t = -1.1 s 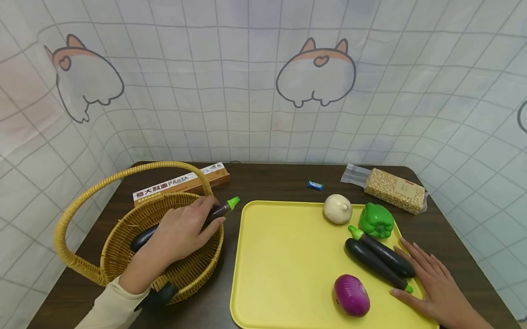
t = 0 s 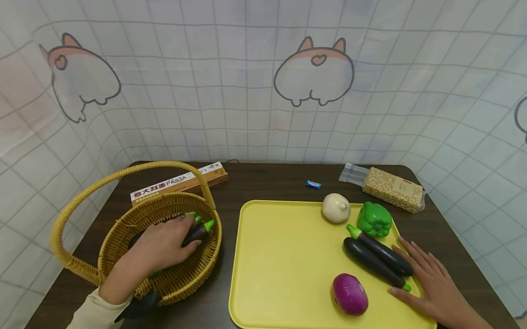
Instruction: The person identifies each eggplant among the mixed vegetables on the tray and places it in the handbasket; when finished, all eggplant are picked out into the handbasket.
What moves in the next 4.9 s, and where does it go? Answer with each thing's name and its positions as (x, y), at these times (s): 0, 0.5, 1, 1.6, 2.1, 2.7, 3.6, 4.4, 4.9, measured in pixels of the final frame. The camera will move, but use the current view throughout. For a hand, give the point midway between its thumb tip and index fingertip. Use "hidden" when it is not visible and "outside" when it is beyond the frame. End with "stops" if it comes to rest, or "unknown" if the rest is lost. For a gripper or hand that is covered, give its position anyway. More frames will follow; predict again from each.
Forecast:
dark purple eggplant with green stem: (189, 240) (189, 259) (188, 266) stops
left hand: (199, 236) (200, 244) (200, 244) (219, 238) (255, 236) (297, 245) (348, 243) (372, 256) (366, 261)

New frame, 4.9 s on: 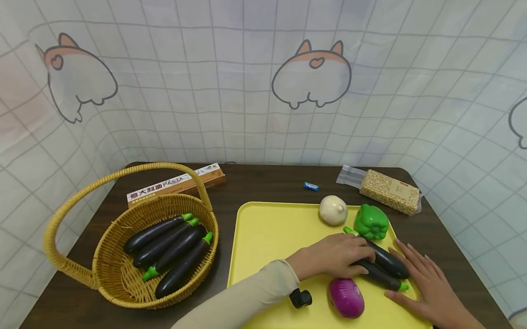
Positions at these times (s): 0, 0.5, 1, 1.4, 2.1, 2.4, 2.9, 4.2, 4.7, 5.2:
dark purple eggplant with green stem: (371, 269) (338, 255) (330, 254) (328, 251) (316, 242) (301, 236) (268, 222) (175, 220) (161, 223) (160, 228)
left hand: (363, 263) (336, 249) (326, 251) (323, 250) (313, 242) (300, 236) (273, 222) (188, 220) (177, 222) (172, 223)

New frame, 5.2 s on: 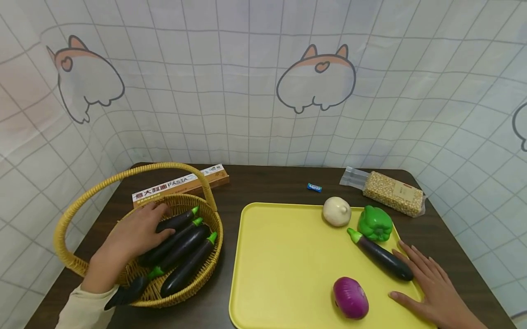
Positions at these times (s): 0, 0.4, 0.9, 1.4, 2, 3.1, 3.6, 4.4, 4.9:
dark purple eggplant with green stem: (382, 256) (382, 256) (382, 256) (382, 256) (382, 256) (382, 257) (375, 263) (365, 257) (350, 249)
left hand: (177, 222) (194, 221) (240, 239) (292, 253) (330, 253) (379, 260) (377, 260) (365, 255) (352, 250)

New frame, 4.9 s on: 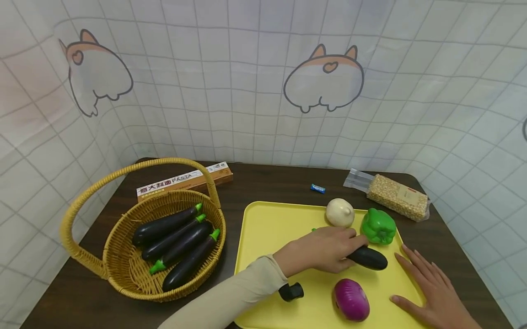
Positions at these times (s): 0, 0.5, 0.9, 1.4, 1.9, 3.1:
dark purple eggplant with green stem: (352, 251) (333, 242) (306, 228) (269, 214) (217, 217) (173, 230)
left hand: (355, 252) (338, 244) (314, 229) (280, 214) (233, 214) (192, 222)

